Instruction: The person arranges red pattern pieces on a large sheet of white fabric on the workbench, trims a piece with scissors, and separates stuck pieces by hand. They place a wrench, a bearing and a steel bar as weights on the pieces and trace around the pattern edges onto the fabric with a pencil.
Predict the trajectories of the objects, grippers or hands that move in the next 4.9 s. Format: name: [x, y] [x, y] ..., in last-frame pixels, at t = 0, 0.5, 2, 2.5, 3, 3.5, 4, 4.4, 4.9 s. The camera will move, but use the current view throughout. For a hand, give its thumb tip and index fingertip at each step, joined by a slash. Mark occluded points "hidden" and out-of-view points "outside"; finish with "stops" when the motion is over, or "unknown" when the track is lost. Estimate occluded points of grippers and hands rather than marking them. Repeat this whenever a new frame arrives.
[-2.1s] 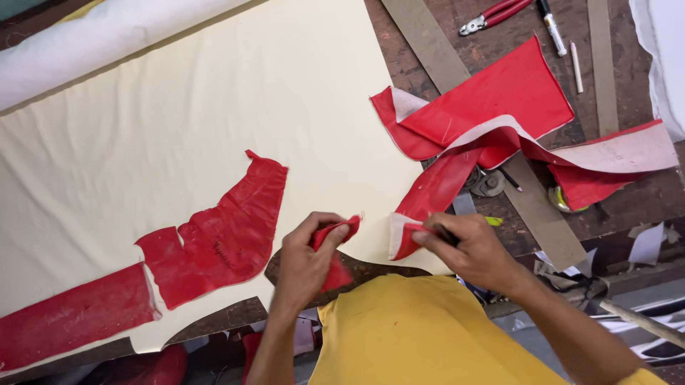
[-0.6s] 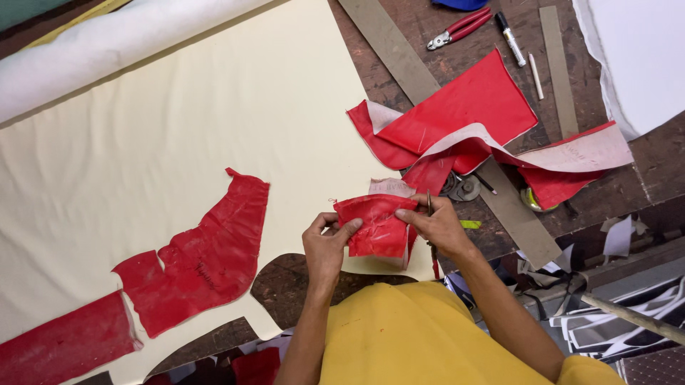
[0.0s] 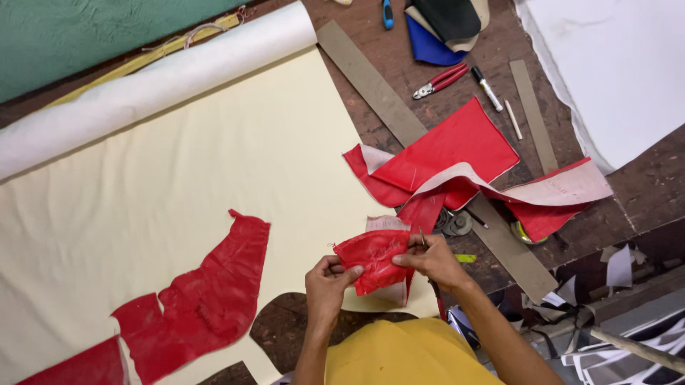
small red leather piece: [372, 260] [377, 263] [347, 262] [395, 199] [483, 64] [428, 176] [419, 178] stops
long red leather strip with pale backing: [476, 184] [476, 184] [463, 185] [534, 229] [521, 180] [509, 164] [501, 172] [480, 179] [458, 177]
wide red leather panel: [449, 150] [449, 150] [449, 150] [453, 154] [491, 87] [448, 122] [451, 129] stops
small dark thread snips: [424, 242] [425, 239] hidden [628, 259] [564, 233] [483, 204] [492, 220] [502, 214] [511, 196]
left hand: [359, 269]/[350, 260] [371, 274]/[363, 260] [347, 275]/[343, 270] [393, 195]/[388, 184] [492, 66]/[490, 57] [424, 163]/[417, 159] [404, 186]/[390, 164] [381, 190]/[388, 178] [369, 214]/[365, 189]
right hand: [394, 261]/[394, 249] [400, 252]/[403, 249] [451, 246]/[456, 232] [573, 236]/[577, 225] [519, 215]/[524, 199] [465, 200]/[467, 187] [466, 217]/[470, 211] [476, 211]/[476, 206] [483, 201]/[489, 198]

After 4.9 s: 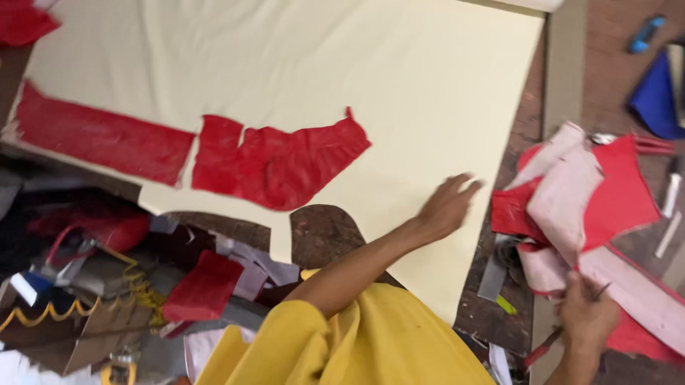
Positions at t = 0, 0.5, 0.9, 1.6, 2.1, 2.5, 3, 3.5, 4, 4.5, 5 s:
long red leather strip with pale backing: [583, 241] [568, 230] stops
small dark thread snips: [599, 292] [463, 245] [462, 245] [468, 243] [468, 242] [466, 242] [464, 243] [455, 246] [478, 261] [480, 261] [484, 246]
left hand: [461, 204]/[478, 182] [299, 229]/[284, 213] [299, 229]/[285, 213] [301, 229]/[286, 213] [300, 230]/[285, 213] [300, 229]/[285, 213] [299, 229]/[285, 213] [295, 229]/[282, 213] [295, 231]/[281, 212] [309, 241]/[305, 225] [337, 239]/[339, 230]
right hand: [568, 275]/[574, 277] [454, 244]/[464, 241] [451, 247]/[465, 240] [456, 247]/[471, 238] [455, 246]/[471, 239] [454, 246]/[470, 239] [452, 247]/[467, 239] [449, 251]/[457, 239] [479, 272]/[483, 257] [484, 277]/[492, 262] [495, 268]/[521, 260]

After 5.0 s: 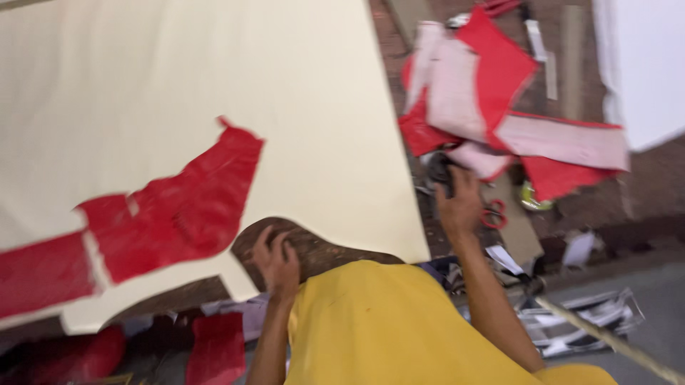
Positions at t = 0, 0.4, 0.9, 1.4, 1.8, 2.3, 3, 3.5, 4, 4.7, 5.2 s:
round steel ball bearing: [440, 169] [445, 163] [324, 175] [238, 148] stops
adjustable wrench with blue and yellow handle: hidden [472, 173] [472, 173] [472, 173] [472, 173] [472, 173] [459, 165] [465, 164] [465, 164] [472, 157] [491, 149]
left hand: [288, 245]/[286, 235] [253, 228]/[247, 218] [255, 199]/[237, 175] [258, 202]/[242, 176] [257, 201]/[241, 176] [249, 202]/[234, 179] [245, 202]/[227, 177] [218, 201]/[189, 184] [195, 223]/[141, 215] [191, 225]/[138, 219] [189, 240]/[143, 224]
right hand: [436, 187]/[452, 168] [430, 177]/[460, 152] [324, 195]/[333, 156] [244, 168]/[246, 130] [245, 163]/[250, 126] [372, 190]/[372, 172] [451, 179]/[468, 162] [466, 174]/[470, 162] [454, 172]/[465, 161] [446, 151]/[462, 144] [449, 132]/[458, 125]

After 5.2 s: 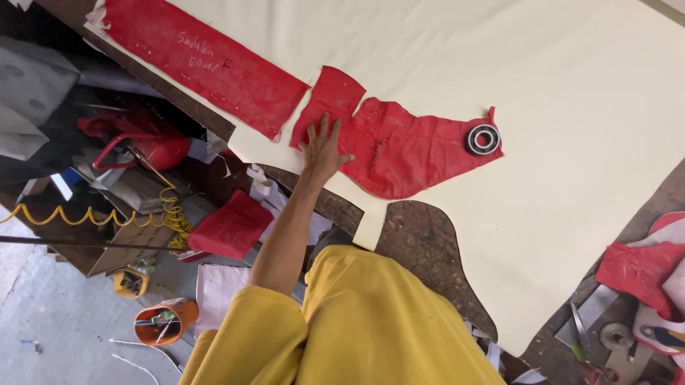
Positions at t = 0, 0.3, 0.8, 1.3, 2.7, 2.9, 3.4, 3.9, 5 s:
adjustable wrench with blue and yellow handle: [664, 337] [654, 252] [378, 111] [360, 104] [364, 109] stops
flat round metal disc: [615, 337] [615, 337] hidden hidden hidden [544, 275] [333, 145] [313, 138] [307, 137]
left hand: [355, 161]/[338, 118] [355, 162]/[340, 120] [361, 165]/[345, 124] [362, 167]/[346, 128] [301, 146]/[281, 143] [301, 139]/[288, 140] [303, 142]/[301, 142] [300, 149]/[296, 150] [364, 205]/[375, 194]
right hand: [649, 293]/[658, 293] outside [383, 124]/[379, 100] [357, 109]/[357, 88] unknown

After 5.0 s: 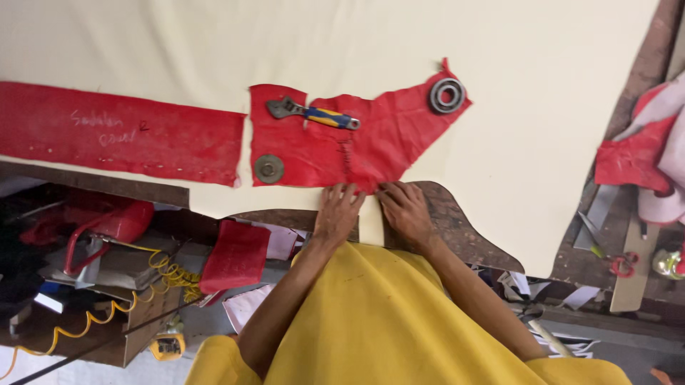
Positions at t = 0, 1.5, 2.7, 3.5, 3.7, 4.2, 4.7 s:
flat steel bar: [596, 217] [590, 213] [506, 174] [353, 167] [355, 168] [386, 159] [386, 159]
left hand: [354, 205]/[360, 190] [381, 204]/[373, 178] [389, 201]/[379, 177] [381, 207]/[374, 187] [377, 205]/[370, 186] stops
right hand: [382, 204]/[379, 190] [580, 207]/[604, 202] [501, 190]/[504, 157] [381, 169]/[369, 148] [385, 171]/[374, 151] [570, 232]/[579, 224] [648, 235]/[661, 222]

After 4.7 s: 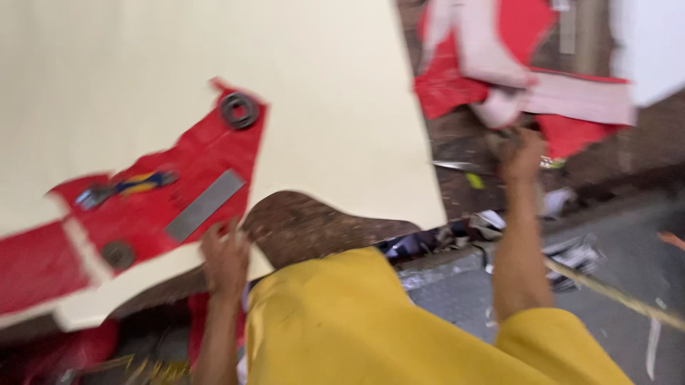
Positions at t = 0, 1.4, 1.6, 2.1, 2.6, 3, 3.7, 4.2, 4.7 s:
black pencil: hidden [349, 147] [328, 140] [323, 137] [316, 134] [311, 135] [310, 135] [314, 134] [309, 128]
left hand: [247, 236]/[234, 218] [262, 123]/[265, 101] [267, 101]/[266, 100] [267, 104]/[266, 107] [267, 111]/[267, 111] [267, 106]/[263, 105] [266, 123]/[263, 109] stops
right hand: [509, 139]/[512, 122] [318, 146]/[318, 141] [305, 131]/[302, 126] [298, 129]/[301, 124] [290, 128]/[293, 122] [287, 127]/[289, 121] [287, 126]/[289, 119] [289, 126]/[294, 122] [289, 118]/[294, 115]

